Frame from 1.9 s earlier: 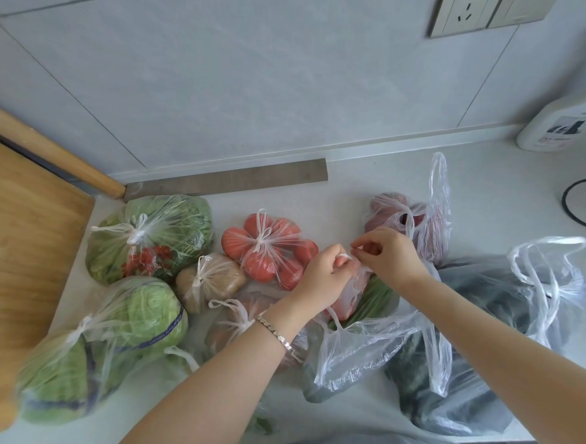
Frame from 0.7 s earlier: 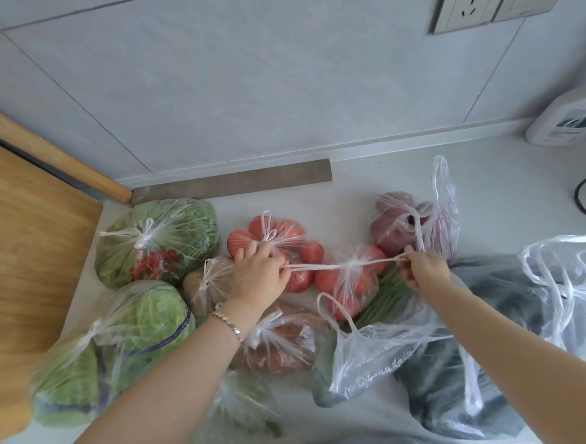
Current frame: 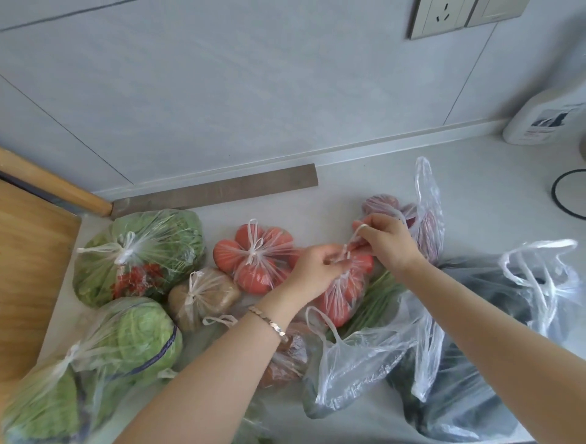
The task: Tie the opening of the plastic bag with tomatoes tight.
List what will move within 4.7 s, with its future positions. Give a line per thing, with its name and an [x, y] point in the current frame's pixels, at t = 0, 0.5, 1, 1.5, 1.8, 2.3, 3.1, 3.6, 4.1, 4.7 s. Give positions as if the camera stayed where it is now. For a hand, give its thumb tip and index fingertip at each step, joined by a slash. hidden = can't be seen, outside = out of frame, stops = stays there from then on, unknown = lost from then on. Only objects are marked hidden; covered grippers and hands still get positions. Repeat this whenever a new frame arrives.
small bag of tomatoes: [342, 287] [334, 291] [332, 292] [336, 294] [336, 295] [339, 296] [339, 295] [340, 293] [343, 289] [342, 259]
left hand: [353, 261]/[354, 252] [326, 234]/[332, 241] [344, 219]/[345, 227] [332, 254]/[317, 247] [335, 261]/[334, 258] [339, 260]/[338, 261] [337, 263]/[334, 262] [336, 264]/[338, 269] [328, 263]/[332, 265] [329, 242]/[334, 249]
right hand: [353, 229]/[353, 236] [339, 251]/[334, 258] [326, 273]/[338, 281] [339, 258]/[335, 263] [339, 260]/[335, 261] [338, 260]/[342, 258] [340, 267]/[334, 263] [345, 274]/[333, 269] [359, 279]/[356, 285] [394, 251]/[384, 248]

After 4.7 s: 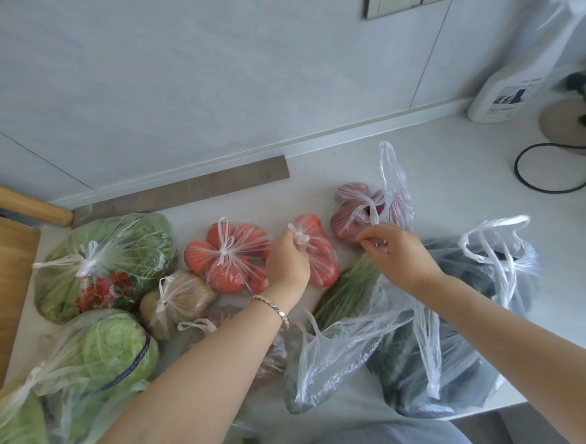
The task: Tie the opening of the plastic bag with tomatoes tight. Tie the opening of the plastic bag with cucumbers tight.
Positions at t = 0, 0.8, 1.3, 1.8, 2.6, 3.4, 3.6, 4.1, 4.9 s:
narrow bag of green vegetables: [342, 334] [334, 346] [326, 365] [320, 388] [321, 381] [319, 372] [321, 367] [322, 358] [330, 365]
left hand: [301, 236]/[306, 242] [299, 322]/[289, 328] [308, 289]/[314, 253] [312, 264]/[318, 270] [333, 307]/[344, 331] [323, 295]/[330, 308] [321, 299]/[338, 312] [269, 285]/[272, 305] [351, 304]/[345, 321]
right hand: [364, 239]/[355, 237] [387, 255]/[375, 276] [360, 271]/[356, 302] [312, 331]/[306, 349] [336, 305]/[335, 279] [339, 335]/[330, 321] [349, 286]/[350, 314] [392, 259]/[409, 299] [345, 311]/[337, 287]

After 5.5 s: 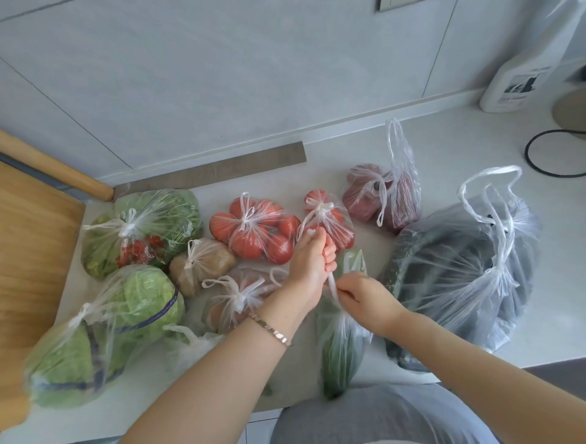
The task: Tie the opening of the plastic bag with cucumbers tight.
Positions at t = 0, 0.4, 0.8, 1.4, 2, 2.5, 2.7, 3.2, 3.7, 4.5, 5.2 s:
narrow bag of green vegetables: [342, 330] [340, 329] [336, 323] [340, 328] [340, 323] [347, 315] [353, 312] [352, 307] [345, 308] [331, 324] [382, 297]
large bag of dark vegetables: [460, 282] [460, 282] [460, 282] [460, 282] [460, 282] [460, 282] [460, 282] [460, 282] [460, 282] [460, 282] [475, 296]
left hand: [320, 227]/[327, 242] [355, 243]/[353, 252] [347, 282]/[351, 284] [360, 285]/[349, 305] [353, 288]/[352, 303] [357, 279]/[354, 283] [355, 280]/[351, 284] [344, 276]/[346, 282] [347, 280]/[352, 285] [320, 262]/[327, 266] [510, 247]/[500, 266]
right hand: [339, 290]/[352, 301] [338, 278]/[347, 297] [348, 269]/[344, 289] [350, 271]/[356, 270] [351, 291]/[340, 282] [358, 283]/[352, 277] [358, 285]/[352, 282] [357, 288]/[360, 281] [349, 281]/[348, 282] [348, 281]/[352, 285] [503, 194]/[538, 208]

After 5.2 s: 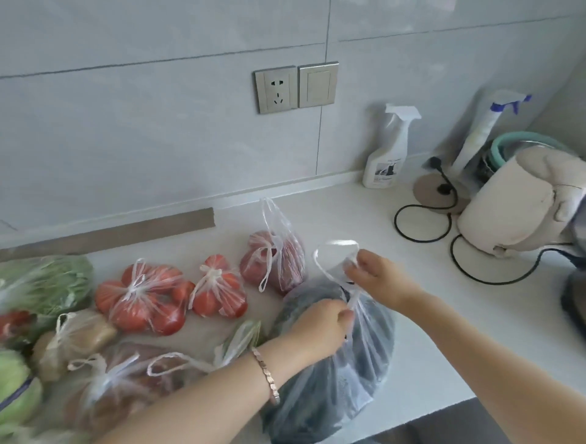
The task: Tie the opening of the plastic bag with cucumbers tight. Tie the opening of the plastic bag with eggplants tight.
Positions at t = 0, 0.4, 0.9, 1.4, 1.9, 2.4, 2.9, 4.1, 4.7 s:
large bag of dark vegetables: [330, 359] [364, 356] [385, 327] [389, 314] [378, 322] [382, 320] [373, 321] [375, 328] [353, 324]
left hand: [352, 310]/[347, 328] [324, 291]/[336, 305] [316, 252]/[327, 263] [313, 236]/[329, 254] [330, 256]/[342, 250] [349, 209]/[362, 222] [345, 246]/[342, 262] [345, 267]/[330, 281] [295, 294]/[278, 310]
right hand: [345, 263]/[365, 275] [345, 262]/[367, 270] [390, 243]/[404, 250] [414, 247]/[428, 239] [398, 248]/[391, 252] [339, 265]/[336, 273] [345, 271]/[349, 289] [351, 291]/[351, 278] [398, 297]/[407, 323]

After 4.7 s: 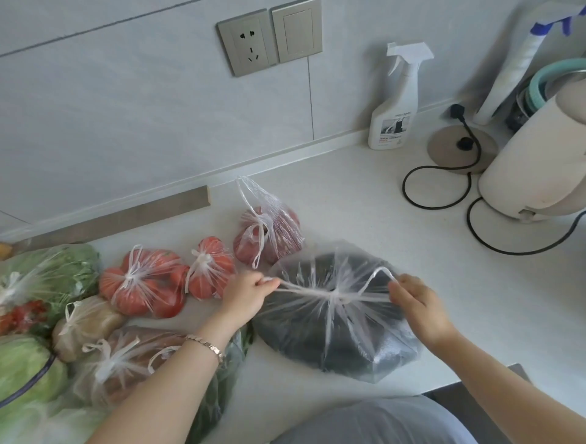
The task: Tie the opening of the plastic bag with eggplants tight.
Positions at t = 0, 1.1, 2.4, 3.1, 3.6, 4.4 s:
large bag of dark vegetables: [337, 311] [344, 309] [351, 316] stops
left hand: [280, 278]/[262, 295] [291, 254]/[306, 270] [325, 255]/[332, 264] [343, 267]/[330, 262] [334, 283]/[336, 278] [330, 289]/[332, 296]
right hand: [389, 283]/[397, 311] [390, 246]/[378, 273] [341, 281]/[338, 298] [333, 279]/[337, 304] [342, 274]/[340, 299] [332, 298]/[329, 300]

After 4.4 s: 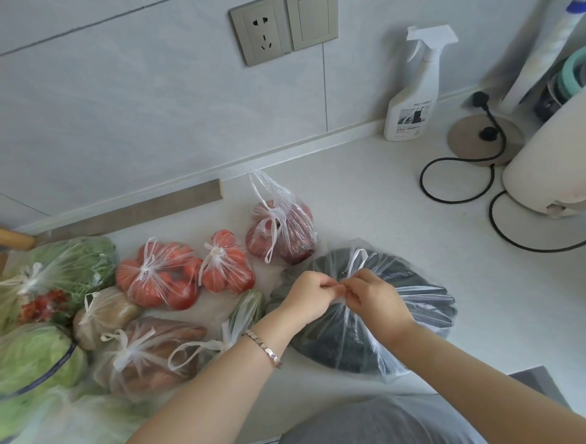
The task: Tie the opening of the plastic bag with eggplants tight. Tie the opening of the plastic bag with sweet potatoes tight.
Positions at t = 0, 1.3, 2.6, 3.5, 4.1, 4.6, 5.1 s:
large bag of dark vegetables: [362, 311] [359, 311] [358, 314] [326, 267] stops
bag of sweet potatoes: [281, 231] [281, 231] [281, 231] [275, 230] [285, 212] [294, 207] [285, 226]
left hand: [344, 285]/[346, 291] [341, 278]/[345, 282] [343, 285]/[346, 295] [263, 226]/[264, 231] [224, 179]/[232, 189] [248, 183]/[250, 165] [259, 187]/[261, 183]
right hand: [345, 294]/[342, 296] [349, 288]/[344, 279] [344, 295]/[343, 295] [262, 208]/[274, 194] [345, 144]/[336, 169] [330, 157]/[322, 160] [272, 193]/[259, 197]

